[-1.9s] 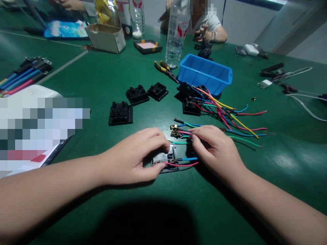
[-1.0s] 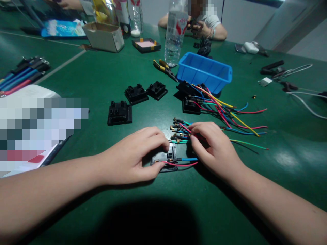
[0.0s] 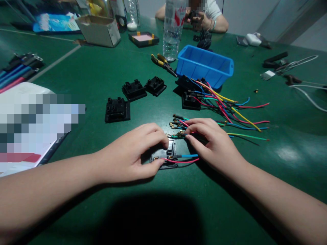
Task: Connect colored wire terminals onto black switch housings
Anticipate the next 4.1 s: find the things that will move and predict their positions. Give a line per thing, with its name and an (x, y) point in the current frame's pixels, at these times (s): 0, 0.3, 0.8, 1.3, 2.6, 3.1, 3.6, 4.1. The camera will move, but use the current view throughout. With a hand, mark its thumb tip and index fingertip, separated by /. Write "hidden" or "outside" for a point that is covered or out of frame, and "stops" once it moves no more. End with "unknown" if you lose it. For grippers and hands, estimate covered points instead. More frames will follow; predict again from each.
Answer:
right hand: (188, 136)/(186, 137) (193, 133)/(188, 132) (196, 132)/(190, 131) (199, 130)/(193, 129) (192, 135)/(190, 135) (192, 132)/(189, 132) (195, 134)/(189, 134) (193, 133)/(190, 130)

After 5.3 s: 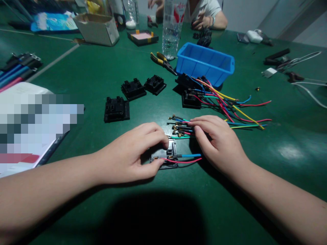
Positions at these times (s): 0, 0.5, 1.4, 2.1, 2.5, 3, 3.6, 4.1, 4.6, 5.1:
green-yellow wire with terminal: (185, 120) (185, 119) (184, 118) (184, 118) (189, 112) (205, 125) (178, 144) (182, 146) (185, 146) (191, 143)
right hand: (195, 129)/(187, 128) (193, 130)/(188, 127) (191, 132)/(184, 123) (194, 133)/(184, 122) (194, 131)/(187, 117) (206, 137)/(195, 134) (191, 145)/(179, 144) (194, 145)/(184, 144) (191, 149)/(182, 148) (198, 147)/(194, 152)

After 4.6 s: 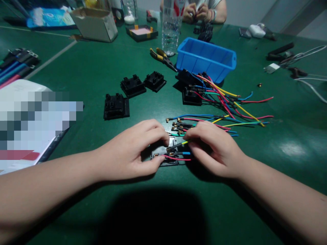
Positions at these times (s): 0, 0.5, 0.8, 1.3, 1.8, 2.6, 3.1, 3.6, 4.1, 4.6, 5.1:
green-yellow wire with terminal: (185, 142) (192, 140) (190, 141) (189, 144) (187, 146) (178, 149) stops
right hand: (192, 145)/(183, 145) (199, 143)/(194, 148) (197, 143)/(195, 150) (195, 148)/(194, 154) (193, 151)/(194, 158) (189, 155)/(178, 150) (190, 154)/(180, 151) (191, 153)/(179, 150) stops

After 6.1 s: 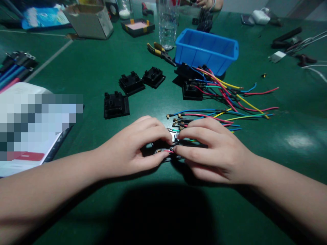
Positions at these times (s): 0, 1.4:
right hand: (189, 159)/(175, 154) (188, 149)/(180, 145)

